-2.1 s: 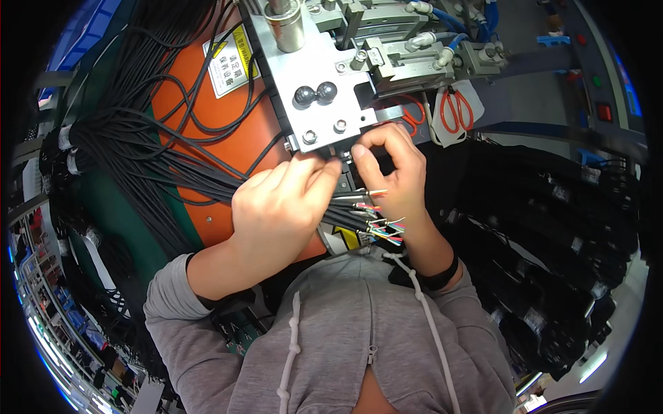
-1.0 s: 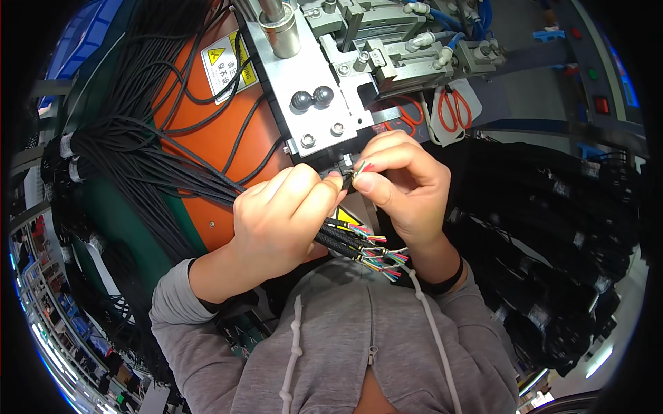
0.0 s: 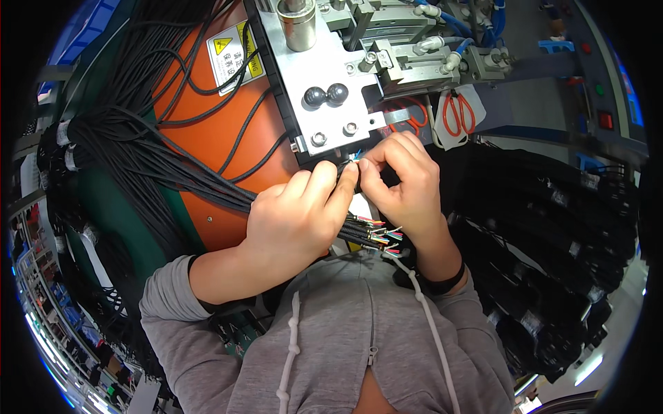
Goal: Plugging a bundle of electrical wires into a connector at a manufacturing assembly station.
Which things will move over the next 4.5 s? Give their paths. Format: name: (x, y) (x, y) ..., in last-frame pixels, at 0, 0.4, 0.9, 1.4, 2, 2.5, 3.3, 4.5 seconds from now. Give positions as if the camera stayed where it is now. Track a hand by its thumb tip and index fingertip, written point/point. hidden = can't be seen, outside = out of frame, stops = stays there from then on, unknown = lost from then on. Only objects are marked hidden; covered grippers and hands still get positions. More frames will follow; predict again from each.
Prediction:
bundle of black cables with colored wire ends: (228, 195) (224, 182) (219, 181) (224, 179) (224, 178) (229, 191) (223, 182) (224, 181)
left hand: (325, 196)/(353, 167) (319, 190)/(346, 163) (312, 193)/(316, 172) (348, 204)/(345, 177) (326, 201)/(346, 170) (326, 200)/(357, 167) (312, 192)/(316, 176) (319, 201)/(343, 175)
right hand: (366, 158)/(373, 162) (361, 159)/(366, 158) (357, 173)/(364, 164) (364, 201)/(381, 173) (370, 185)/(382, 177) (366, 158)/(372, 159) (364, 161)/(372, 155) (374, 179)/(386, 174)

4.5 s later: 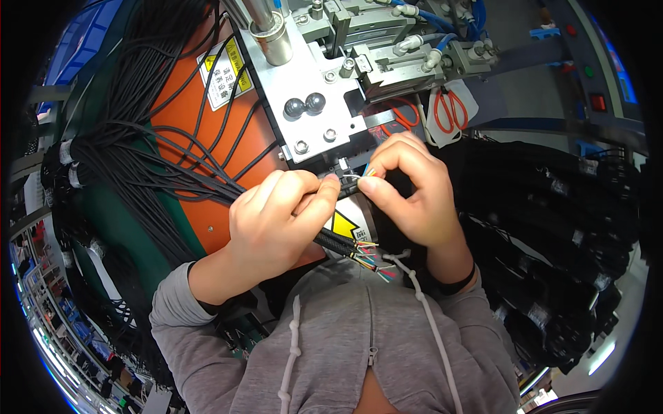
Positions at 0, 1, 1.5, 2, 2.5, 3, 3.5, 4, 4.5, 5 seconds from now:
left hand: (313, 205)/(334, 178) (314, 195)/(335, 164) (318, 197)/(317, 181) (343, 207)/(344, 185) (341, 203)/(336, 186) (324, 206)/(343, 176) (320, 205)/(338, 170) (318, 199)/(341, 166) (302, 198)/(307, 182) (331, 212)/(346, 188)
right hand: (365, 180)/(376, 175) (350, 161)/(358, 164) (358, 205)/(362, 193) (347, 209)/(361, 185) (346, 193)/(360, 177) (363, 177)/(376, 174) (359, 160)/(363, 162) (356, 162)/(362, 161) (362, 168)/(368, 158) (361, 216)/(364, 195)

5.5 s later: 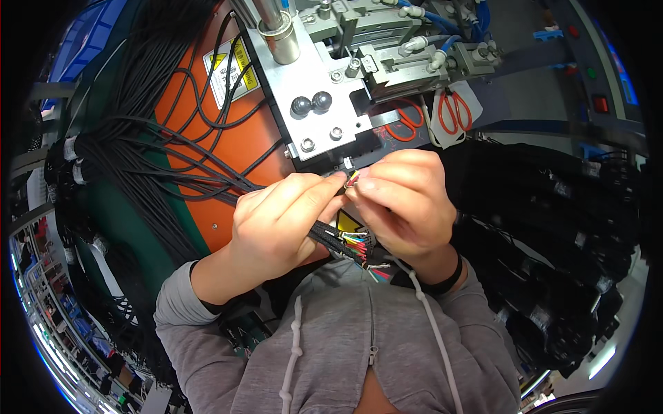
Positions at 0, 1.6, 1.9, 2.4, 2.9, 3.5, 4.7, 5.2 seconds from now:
bundle of black cables with colored wire ends: (225, 186) (235, 203) (227, 190) (259, 178) (248, 171) (245, 166) (232, 184) (221, 179)
left hand: (336, 201)/(336, 180) (320, 204)/(350, 174) (322, 187)/(343, 159) (333, 184)/(328, 182) (346, 164)/(328, 167) (341, 162)/(325, 163) (348, 192)/(350, 176) (336, 200)/(343, 170)
right hand: (349, 195)/(366, 175) (363, 165)/(369, 165) (356, 157)/(361, 157) (436, 150)/(441, 150) unknown

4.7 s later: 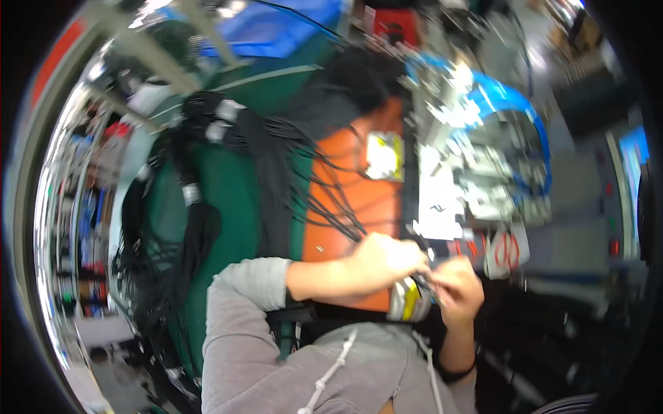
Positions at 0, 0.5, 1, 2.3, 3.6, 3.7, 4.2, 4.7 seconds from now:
bundle of black cables with colored wire ends: (345, 225) (357, 214) (362, 219) (345, 239) (355, 219) (357, 219) (364, 219) (357, 222)
left hand: (416, 270)/(423, 260) (415, 265)/(431, 246) (416, 267)/(421, 253) (402, 268)/(427, 253) (413, 268)/(421, 252) (412, 268)/(423, 252) (416, 270)/(427, 256) (403, 266)/(413, 258)
right hand: (427, 284)/(435, 272) (425, 271)/(435, 262) (424, 269)/(440, 258) (435, 257)/(437, 259) (398, 284)/(409, 277) (406, 279)/(415, 273) (426, 273)/(440, 262) (430, 263)/(441, 262)

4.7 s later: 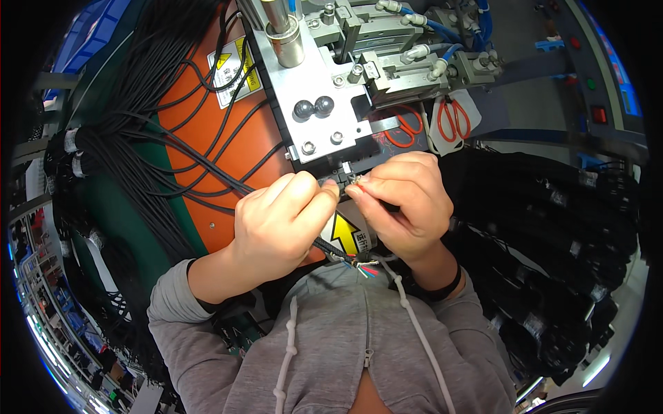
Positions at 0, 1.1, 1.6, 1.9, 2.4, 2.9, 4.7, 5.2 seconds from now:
bundle of black cables with colored wire ends: (228, 185) (237, 201) (232, 182) (238, 191) (242, 193) (241, 180) (217, 191) (236, 206)
left hand: (321, 203)/(327, 190) (324, 207)/(338, 176) (324, 188)/(337, 168) (313, 203)/(320, 186) (352, 197)/(356, 175) (359, 195)/(346, 186) (348, 201)/(342, 195) (353, 208)/(350, 204)
right hand: (352, 190)/(368, 185) (360, 171)/(365, 174) (358, 153)/(362, 155) (355, 164)/(360, 161) (380, 188)/(390, 178) (375, 182)/(384, 167) (353, 194)/(364, 182) (368, 199)/(378, 190)

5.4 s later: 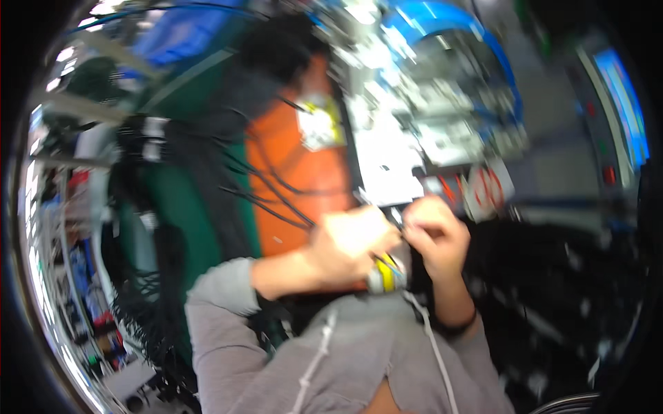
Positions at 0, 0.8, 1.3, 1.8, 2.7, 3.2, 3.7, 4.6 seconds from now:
bundle of black cables with colored wire ends: (295, 215) (301, 225) (302, 230) (300, 231) (293, 224) (299, 212) (301, 222) (301, 231)
left hand: (390, 238)/(391, 234) (383, 243)/(391, 234) (381, 241)/(389, 229) (379, 234)/(387, 220) (381, 240)/(384, 229) (386, 238)/(386, 229) (381, 239)/(386, 232) (378, 237)/(397, 219)
right hand: (403, 229)/(410, 222) (414, 238)/(420, 235) (411, 220)/(417, 220) (408, 217)/(411, 218) (392, 251)/(403, 240) (390, 236)/(401, 227) (404, 238)/(414, 234) (408, 218)/(411, 219)

